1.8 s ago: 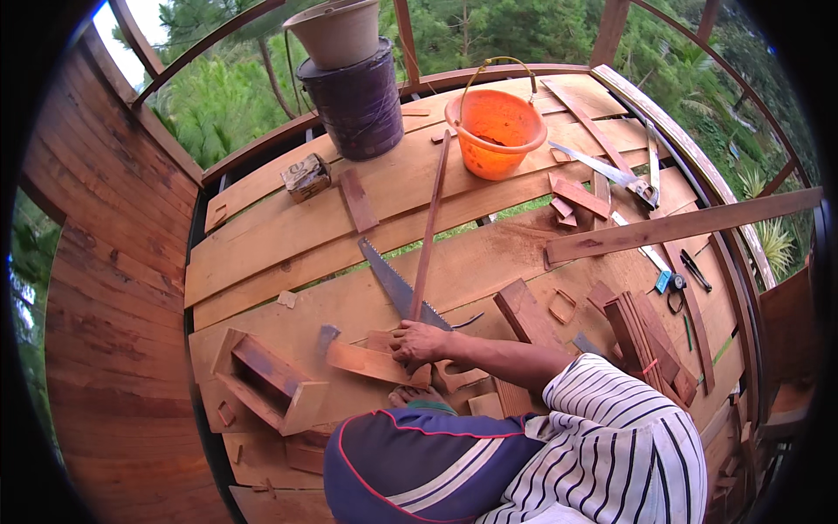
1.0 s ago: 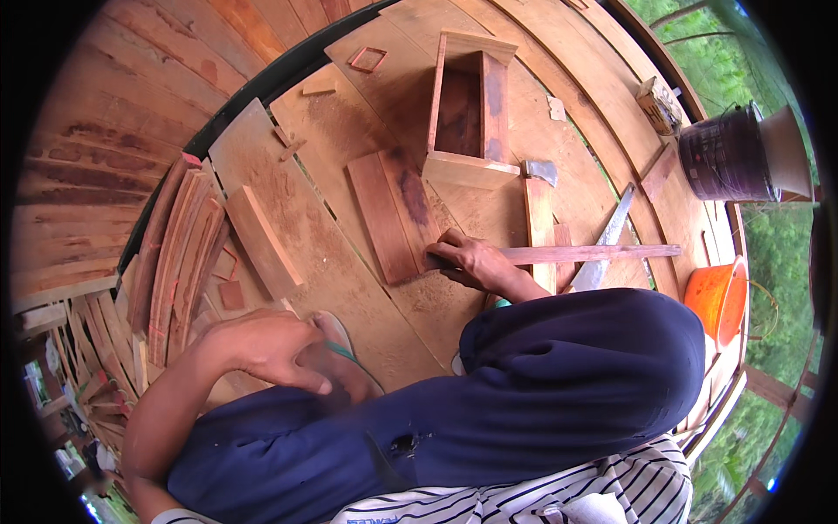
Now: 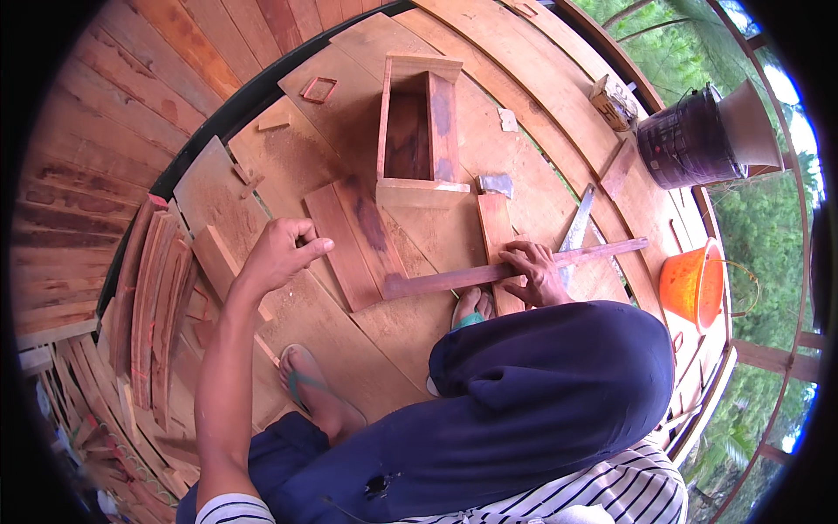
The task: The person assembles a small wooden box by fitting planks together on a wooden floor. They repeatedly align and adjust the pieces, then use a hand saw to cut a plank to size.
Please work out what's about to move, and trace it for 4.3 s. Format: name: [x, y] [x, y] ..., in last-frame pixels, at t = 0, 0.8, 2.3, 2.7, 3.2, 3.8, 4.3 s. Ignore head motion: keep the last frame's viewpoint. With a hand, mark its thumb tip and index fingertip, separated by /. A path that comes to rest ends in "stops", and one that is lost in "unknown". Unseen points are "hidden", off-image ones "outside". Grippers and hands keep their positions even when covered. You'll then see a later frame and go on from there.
long thin wooden strip: [524, 269] [495, 253] [483, 236] [494, 231] stops
left hand: [330, 246]/[306, 255] [350, 280]/[347, 283] [338, 283]/[339, 286] stops
right hand: [506, 286]/[503, 255] [510, 262]/[497, 242] [451, 260]/[441, 232] [416, 278]/[411, 255] stops

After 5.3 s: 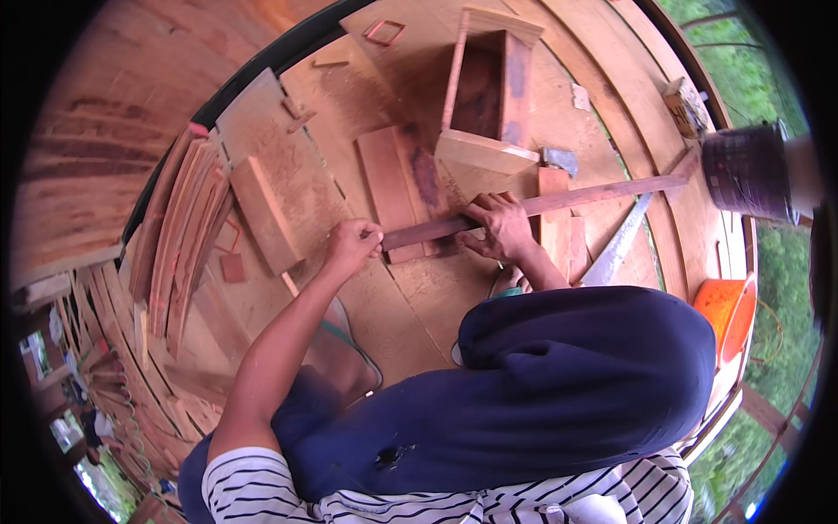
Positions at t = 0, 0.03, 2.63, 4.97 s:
long thin wooden strip: [534, 207] [534, 206] [392, 27] outside
left hand: [376, 235]/[378, 233] [376, 234]/[379, 233] [267, 142]/[260, 158] outside
right hand: [464, 236]/[464, 212] [464, 236]/[464, 212] [537, 329]/[541, 322] [525, 309]/[540, 295]

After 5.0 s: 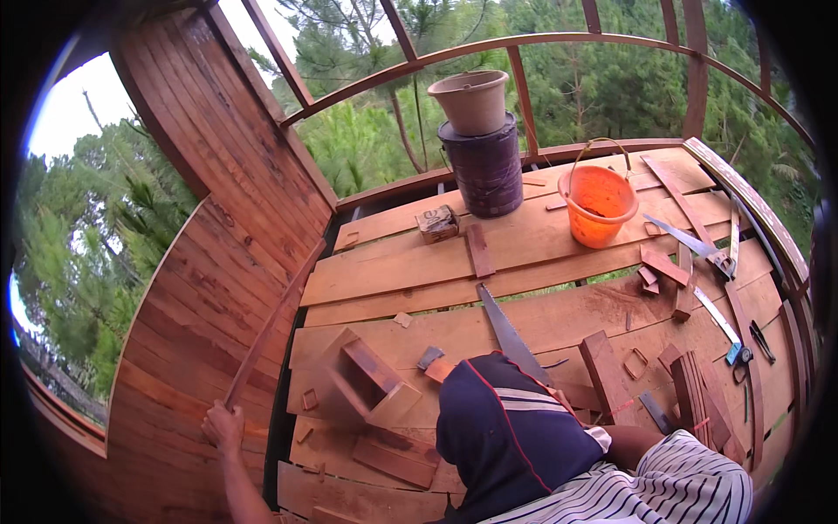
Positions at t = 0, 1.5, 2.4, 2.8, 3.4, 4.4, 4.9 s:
long thin wooden strip: [271, 321] [284, 352] [324, 442] [326, 445] [309, 450] [330, 437] [333, 439]
hand saw with wooden handle: [513, 343] [508, 317] [354, 430] [349, 480] [341, 490] [366, 502] [364, 499]
left hand: [234, 407]/[222, 410] [259, 428]/[255, 434] [333, 497]/[339, 506] [336, 499]/[341, 510] [313, 491]/[320, 501] [334, 498]/[341, 507] [339, 501]/[347, 508]
right hand: [536, 413]/[530, 398] [561, 398]/[564, 372] [368, 425]/[370, 387] [384, 483]/[375, 464] [377, 496]/[369, 477] [417, 510]/[398, 492] [410, 504]/[393, 488]

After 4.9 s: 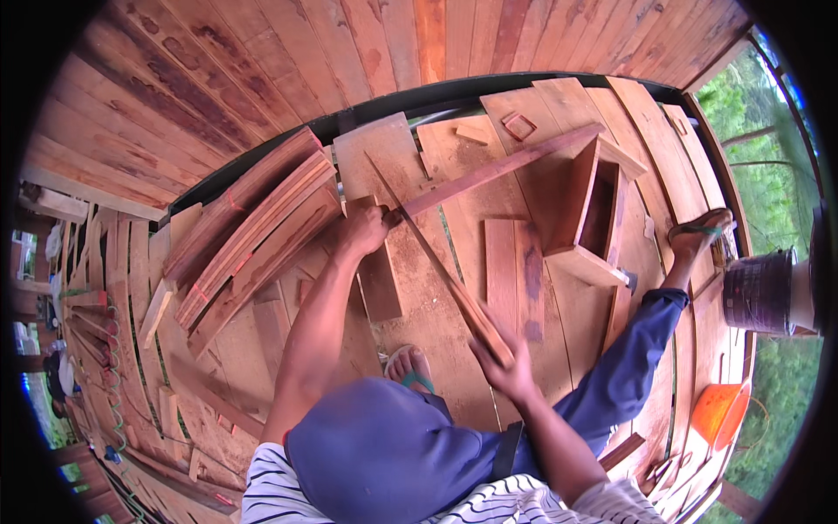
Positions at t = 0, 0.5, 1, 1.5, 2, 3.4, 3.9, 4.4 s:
hand saw with wooden handle: [443, 272] [436, 250] [446, 269] [445, 260] [447, 285] [453, 283] [439, 263] [439, 259]
right hand: [469, 343]/[480, 307] [459, 316]/[470, 283] [471, 347]/[482, 312] [467, 329]/[477, 296] [479, 362]/[491, 327] [474, 349]/[483, 313] [456, 325]/[466, 291] [455, 327]/[467, 293]

